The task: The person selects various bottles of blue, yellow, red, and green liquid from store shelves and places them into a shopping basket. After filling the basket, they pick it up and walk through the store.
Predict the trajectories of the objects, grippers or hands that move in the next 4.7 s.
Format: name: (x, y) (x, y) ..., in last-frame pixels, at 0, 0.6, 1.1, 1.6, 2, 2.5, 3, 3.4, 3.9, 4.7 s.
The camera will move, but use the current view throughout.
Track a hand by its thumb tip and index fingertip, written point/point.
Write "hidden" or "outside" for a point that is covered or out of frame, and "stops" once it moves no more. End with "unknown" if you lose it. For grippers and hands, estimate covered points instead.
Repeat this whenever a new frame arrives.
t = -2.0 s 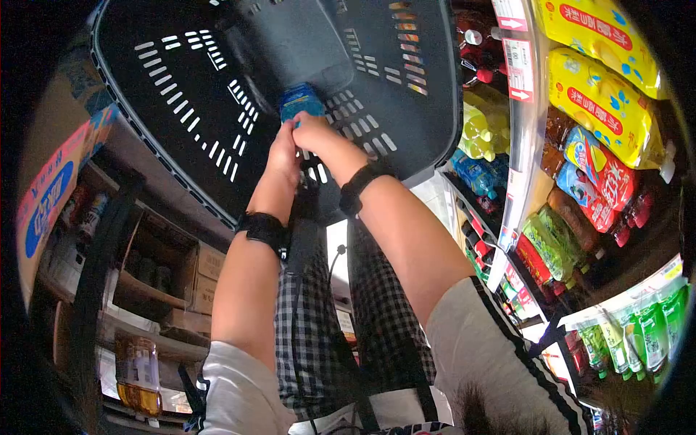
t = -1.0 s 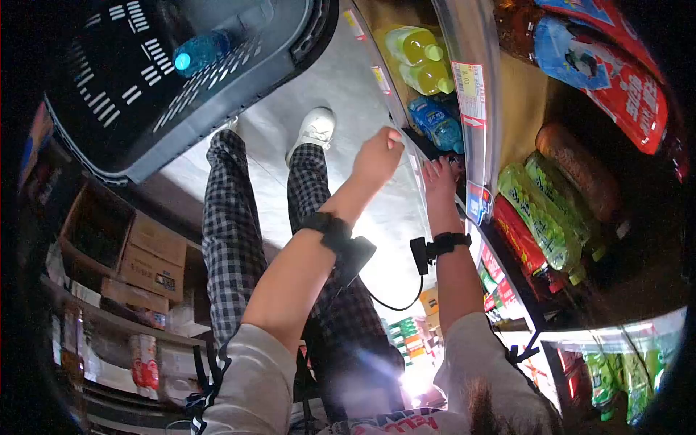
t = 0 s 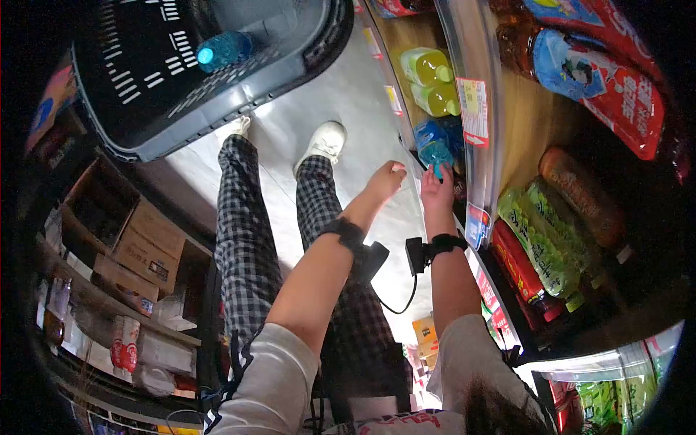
blue drink bottle: (434, 146) (356, 180) (234, 19) (267, 34) (268, 31) (268, 38) stops
yellow drink bottle: (435, 98) (435, 98) (435, 98) (435, 98) (435, 98) (435, 98) (427, 80) (415, 74) (415, 116) (189, 10)
left hand: (403, 173)/(402, 170) (335, 201)/(335, 184) (152, 29)/(176, 23) (234, 48)/(237, 45) (237, 21)/(246, 25) outside (411, 62)/(409, 69) (387, 65)/(378, 70) (349, 35)/(398, 80) outside
right hand: (442, 166)/(444, 164) (354, 263)/(371, 245) (132, 78)/(175, 25) (238, 22)/(250, 28) (250, 17)/(261, 26) (377, 59)/(369, 61) (429, 55)/(447, 77) (409, 60)/(422, 72) (443, 123)/(477, 117) (134, 8)/outside

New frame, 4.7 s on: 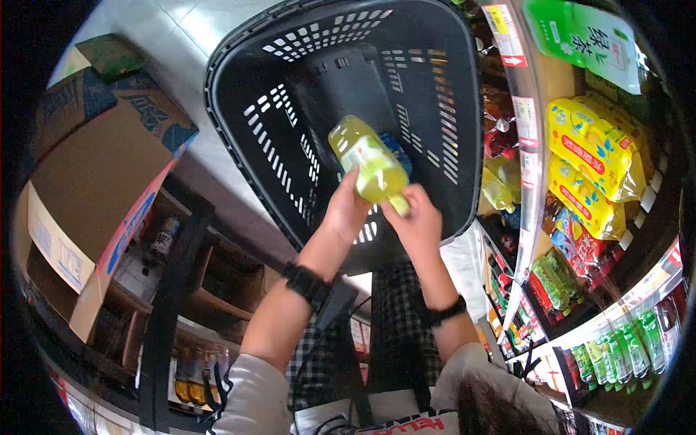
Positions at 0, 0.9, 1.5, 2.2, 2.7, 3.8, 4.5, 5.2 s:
yellow drink bottle: (369, 161) (312, 134) (261, 78) stops
yellow drink bottle: (498, 187) (498, 187) (498, 187) (498, 187) (488, 218) (399, 163) (306, 104) (329, 137)
left hand: (353, 165)/(371, 161) (313, 162)/(309, 159) (389, 183)/(395, 180) (491, 219)/(489, 213) (483, 214)/(480, 209) (378, 172)/(394, 171) (303, 119)/(299, 120) (331, 138)/(319, 133)
right hand: (388, 203)/(401, 196) (307, 143)/(319, 135) (434, 185)/(430, 176) (512, 214)/(505, 208) (503, 234)/(501, 229) (427, 198)/(419, 181) (300, 104)/(303, 103) (371, 147)/(373, 133)

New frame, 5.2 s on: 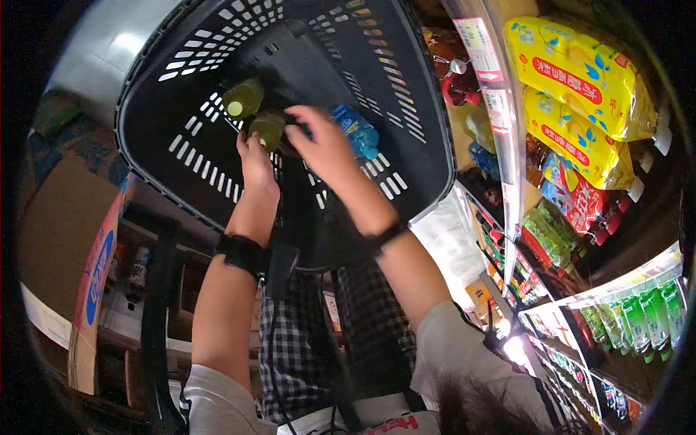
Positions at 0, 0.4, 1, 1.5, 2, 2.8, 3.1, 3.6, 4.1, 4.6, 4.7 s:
dark gray shopping basket: (291, 114) (299, 121) (276, 118) (241, 130) (220, 136) stops
yellow drink bottle: (266, 128) (187, 123) stops
red-labeled iced tea bottle: (461, 88) (461, 88) (461, 88) (461, 88) (461, 88) (436, 131) (433, 190) (222, 207) (190, 170) (206, 145) (205, 134)
left hand: (255, 131)/(245, 129) (310, 225)/(304, 205) (253, 224)/(244, 209) (208, 235)/(208, 220) (440, 188)/(448, 175) (433, 127)/(435, 124) (423, 203)/(431, 185) (177, 261)/(210, 223) (173, 194)/(187, 181) (176, 176)/(187, 169) (179, 171)/(190, 164)
right hand: (292, 130)/(293, 114) (432, 175)/(449, 158) (398, 194)/(417, 168) (350, 210)/(376, 186) (451, 132)/(443, 125) (453, 153)/(467, 148) (447, 243)/(470, 229) (229, 291)/(226, 274) (174, 196)/(175, 180) (193, 163)/(193, 149) (193, 152)/(192, 137)

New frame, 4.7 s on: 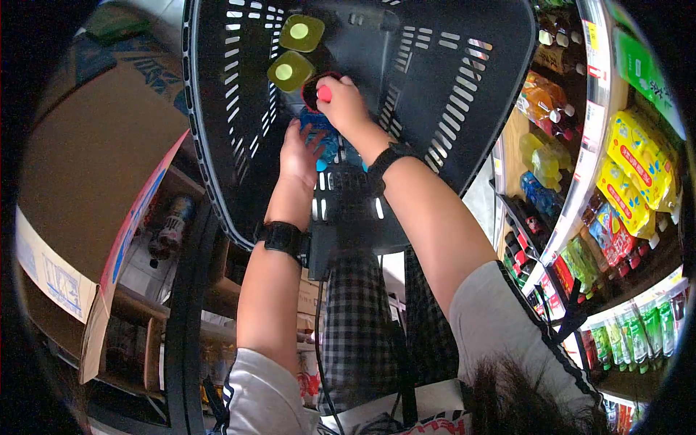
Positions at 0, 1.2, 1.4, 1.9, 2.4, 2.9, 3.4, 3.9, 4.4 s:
orange-labeled tea bottle: (544, 99) (544, 99) (544, 99) (530, 110) (566, 206) (398, 62) (335, 53) stops
left hand: (296, 121)/(301, 117) (562, 149)/(566, 142) (544, 123)/(535, 113) (539, 113)/(532, 108) (560, 216)/(564, 208) (360, 71)/(396, 62) (335, 81)/(346, 78) (340, 91)/(351, 87) (582, 81)/(581, 74)
right hand: (317, 105)/(321, 89) (543, 141)/(542, 135) (542, 120)/(544, 116) (536, 128)/(545, 127) (572, 271)/(596, 262) (434, 99)/(447, 74) (333, 59)/(338, 43) (334, 67)/(349, 41) (548, 65)/(543, 59)

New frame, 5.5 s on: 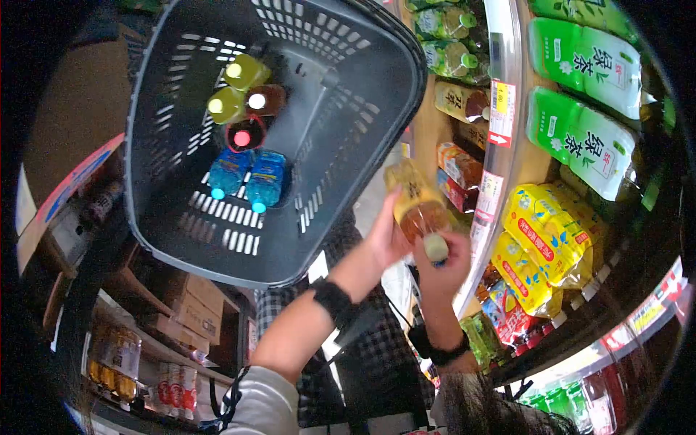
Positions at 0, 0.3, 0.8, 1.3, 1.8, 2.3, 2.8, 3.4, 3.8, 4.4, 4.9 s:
dark gray shopping basket: (266, 130) (266, 130) (266, 130) (266, 130) (266, 130) (264, 115) (268, 111) (250, 111) (198, 116) (200, 103) (200, 103)
beige-labeled tea bottle: (416, 207) (386, 294) (296, 58) (273, 55) (203, 59) stops
left hand: (395, 184)/(430, 198) (358, 252)/(418, 246) (261, 73)/(281, 70) (266, 54)/(279, 52) (294, 104)/(303, 102) (334, 241)/(318, 186) (173, 154)/(132, 121) (139, 176)/(129, 156) (124, 190)/(118, 180) (305, 78)/(323, 24) (415, 79)/(412, 80)
right hand: (418, 244)/(440, 237) (400, 375)/(439, 389) (283, 69)/(309, 54) (268, 59)/(282, 47) (381, 40)/(404, 9) (379, 116)/(400, 92) (387, 109)/(407, 82) (362, 76)/(378, 51) (268, 12)/outside (396, 46)/(400, 49) (452, 55)/(471, 62)

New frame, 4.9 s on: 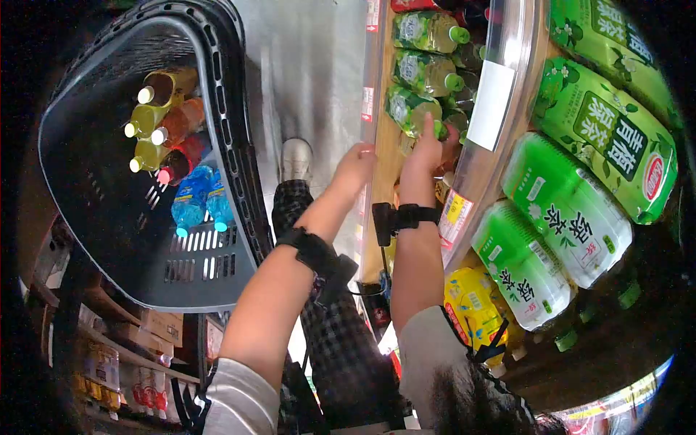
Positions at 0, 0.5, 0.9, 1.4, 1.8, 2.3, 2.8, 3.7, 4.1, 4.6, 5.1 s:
green drink bottle: (414, 113) (367, 174) (68, 281) (164, 115) (194, 90) (196, 83) stops
green drink bottle: (426, 73) (426, 73) (426, 73) (426, 73) (426, 73) (426, 73) (425, 71) (222, 319) (116, 312) (189, 150) (194, 119)
left hand: (374, 153)/(372, 146) (364, 167)/(341, 139) unknown
right hand: (424, 120)/(444, 128) (382, 230)/(428, 229) (129, 398)/(116, 419) (158, 119)/(181, 111) (172, 98)/(195, 82) (416, 104)/(425, 101) (436, 67)/(459, 90) (253, 357)/(275, 375) (140, 347)/(148, 344) (192, 157)/(217, 148) (165, 140)/(196, 113)

